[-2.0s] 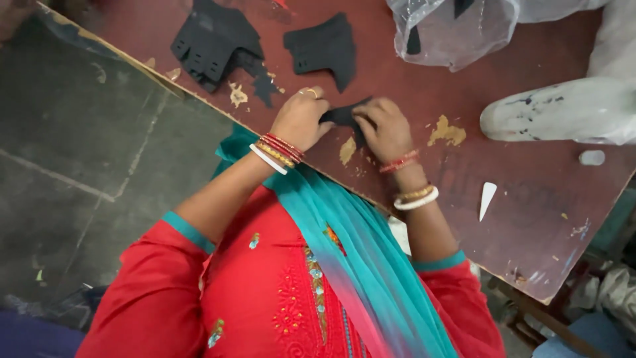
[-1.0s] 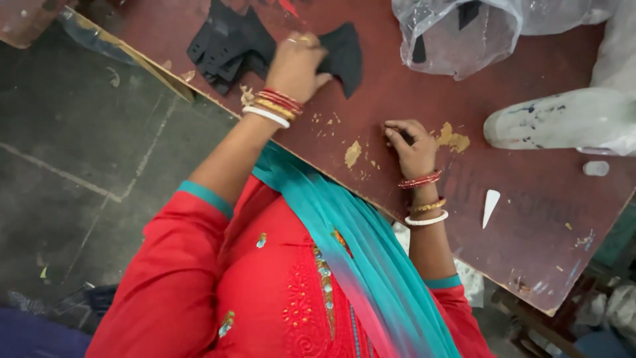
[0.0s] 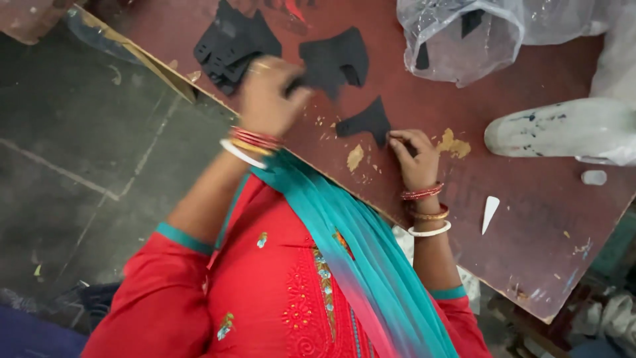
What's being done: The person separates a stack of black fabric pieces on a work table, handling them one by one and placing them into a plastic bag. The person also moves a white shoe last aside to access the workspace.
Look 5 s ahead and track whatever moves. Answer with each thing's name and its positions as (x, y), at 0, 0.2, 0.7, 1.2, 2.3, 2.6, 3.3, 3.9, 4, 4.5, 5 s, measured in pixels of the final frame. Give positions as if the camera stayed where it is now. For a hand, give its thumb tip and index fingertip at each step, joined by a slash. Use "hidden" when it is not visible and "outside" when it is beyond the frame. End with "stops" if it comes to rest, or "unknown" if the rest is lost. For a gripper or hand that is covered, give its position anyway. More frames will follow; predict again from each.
white plastic glue bottle: (562, 130) (562, 130) (562, 130) (562, 130) (588, 144) (588, 97) (591, 138) (576, 134) stops
small dark glue applicator: (408, 147) (406, 140) (378, 115) (430, 165) outside (560, 192) outside hidden hidden hidden (390, 135)
black fabric piece: (368, 121) (368, 121) (363, 116) (266, 58) hidden hidden hidden hidden hidden hidden hidden
black fabric piece: hidden hidden hidden hidden hidden hidden hidden (372, 113) (370, 116) (365, 109) (285, 65)
left hand: (307, 94)/(298, 73) (282, 86)/(265, 51) (355, 130)/(350, 119) (266, 82)/(251, 56) (566, 163)/(630, 115) (611, 156)/(635, 153) (565, 153)/(600, 102) (355, 136)/(360, 110) (355, 139)/(356, 110) (346, 136)/(349, 117) (340, 134)/(334, 108)
right hand: (393, 141)/(393, 134) (391, 133)/(391, 126) (372, 115)/(371, 108) (415, 157)/(417, 150) outside (571, 190)/(575, 181) outside outside (492, 131)/(493, 121) (364, 142)/(358, 130) (382, 132)/(379, 123)

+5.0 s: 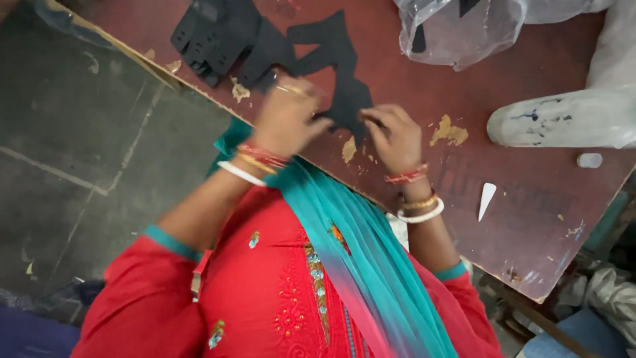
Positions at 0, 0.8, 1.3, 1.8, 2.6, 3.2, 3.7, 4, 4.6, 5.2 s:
small dark glue applicator: (378, 123) (378, 114) (361, 111) (401, 117) (374, 126) (360, 66) (437, 100) (430, 116) (440, 119) (451, 123)
black fabric piece: hidden hidden (331, 32) (331, 32) (331, 32) (349, 64) (375, 57) (374, 112) hidden hidden
black fabric piece: hidden hidden hidden hidden (364, 100) (359, 108) (359, 108) (373, 119) hidden hidden
left hand: (326, 123)/(319, 96) (330, 115)/(312, 98) (337, 113)/(327, 105) (319, 60)/(303, 31) (347, 102)/(343, 87) (340, 74)/(339, 59) (356, 69)/(351, 49) (355, 127)/(351, 109) (392, 79)/(395, 49) outside
right hand: (370, 120)/(367, 111) (369, 110)/(366, 100) (359, 112)/(354, 103) (390, 112)/(388, 103) (374, 125)/(370, 116) (357, 66)/(355, 57) (424, 93)/(424, 83) (419, 109)/(422, 101) (433, 111)/(437, 102) (445, 111)/(451, 103)

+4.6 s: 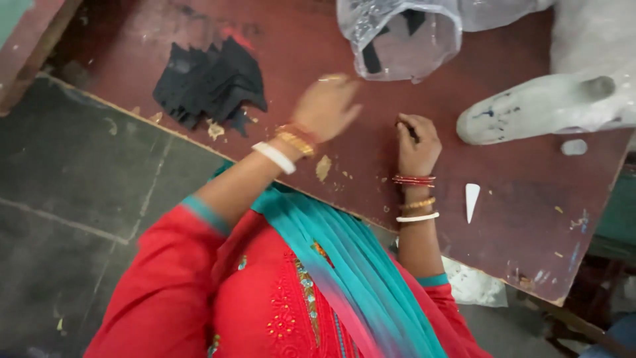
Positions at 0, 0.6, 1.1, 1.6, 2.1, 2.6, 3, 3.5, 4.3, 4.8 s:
small dark glue applicator: (410, 131) (421, 133) (426, 130) (427, 133) (429, 129) (428, 133) (430, 131) (402, 143) (377, 169) (350, 126)
stack of black fabric pieces: hidden hidden hidden (368, 105) (351, 119) (354, 135) (344, 108) (344, 102) (329, 101) (329, 101)
left hand: (357, 104)/(355, 77) (414, 3)/outside (426, 0)/outside (327, 163)/(354, 121) (348, 95)/(378, 68) (330, 155)/(346, 130) (340, 142)/(353, 115) (340, 164)/(345, 137) (339, 173)/(342, 149) (323, 132)/(328, 114)
right hand: (402, 125)/(404, 117) (414, 123)/(417, 116) (419, 121)/(422, 113) (419, 123)/(423, 115) (421, 121)/(425, 113) (417, 122)/(420, 114) (420, 123)/(423, 115) (393, 134)/(394, 126) (366, 166)/(363, 159) (344, 124)/(342, 116)

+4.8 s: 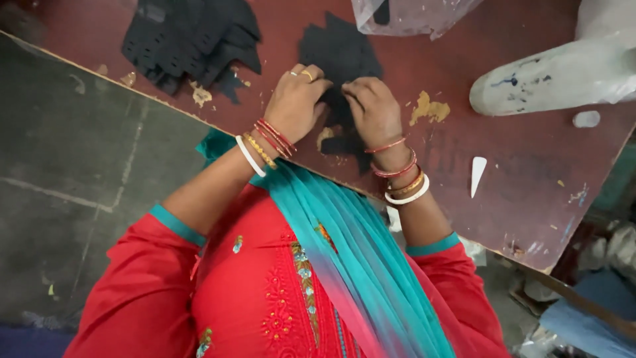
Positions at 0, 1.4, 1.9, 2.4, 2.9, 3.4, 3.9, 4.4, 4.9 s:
small dark glue applicator: (355, 99) (432, 114) (389, 123) (391, 127) (393, 130) (403, 135) (413, 140) stops
pile of black fabric pieces: (191, 40) (191, 40) (191, 40) (191, 40) (191, 40) (191, 40) (191, 40) (171, 42) (107, 27)
left hand: (323, 106)/(330, 85) (247, 93)/(219, 55) (332, 126)/(337, 103) (333, 134)/(336, 112) (283, 106)/(265, 76) (334, 133)/(332, 115) (247, 81)/(226, 53) (251, 60)/(247, 29) (213, 45)/(202, 12)
right hand: (347, 97)/(346, 88) (422, 104)/(425, 95) (378, 118)/(377, 109) (355, 144)/(350, 135) (381, 122)/(381, 111) (350, 118)/(345, 109) (399, 131)/(402, 122) stops

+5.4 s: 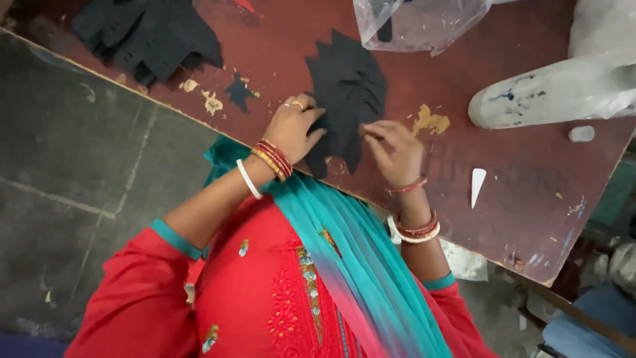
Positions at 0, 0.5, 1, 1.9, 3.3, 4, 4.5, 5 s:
small dark glue applicator: (381, 140) (339, 124) (361, 133) (394, 144) (385, 154) (353, 145) (382, 160) (395, 151)
black fabric piece: hidden hidden hidden (306, 148) (306, 148) (333, 151) (330, 146) hidden
left hand: (322, 131)/(323, 110) (321, 134)/(319, 115) (321, 130)/(316, 112) (278, 125)/(281, 94) (261, 117)/(265, 86) (329, 160)/(322, 146) (323, 156)/(316, 137) (320, 102)/(308, 73)
right hand: (369, 135)/(368, 126) (335, 121)/(331, 112) (351, 131)/(348, 125) (380, 140)/(380, 129) (371, 149)/(369, 137) (344, 145)/(342, 137) (366, 156)/(365, 147) (382, 145)/(384, 136)

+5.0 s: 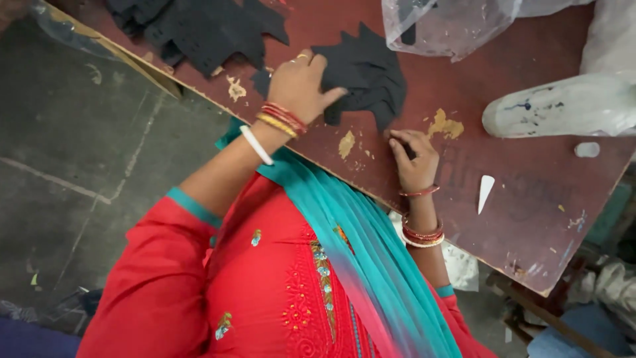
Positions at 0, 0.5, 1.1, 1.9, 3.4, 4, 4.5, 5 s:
small dark glue applicator: (406, 148) (384, 138) (390, 139) (398, 140) (343, 127) (396, 153) (414, 148) (364, 128)
stack of black fabric pieces: (365, 76) (365, 76) (365, 76) (365, 76) (365, 76) (365, 76) (389, 84) (389, 99)
black fabric piece: hidden (321, 114) (318, 113) (253, 69) (253, 69) hidden hidden hidden
black fabric piece: hidden hidden hidden hidden (330, 116) (299, 81) (252, 64) (252, 64)
left hand: (338, 92)/(328, 62) (312, 128)/(310, 88) (308, 126)/(307, 106) (352, 79)/(342, 65) (320, 129)/(321, 111) (284, 99)/(275, 78) (370, 78)/(364, 65) (339, 112)/(352, 90)
right hand: (394, 142)/(397, 133) (371, 132)/(371, 122) (329, 135)/(322, 124) (384, 133)/(384, 124) (339, 122)/(334, 112) (382, 145)/(381, 136) (403, 139)/(404, 129) (363, 123)/(359, 110)

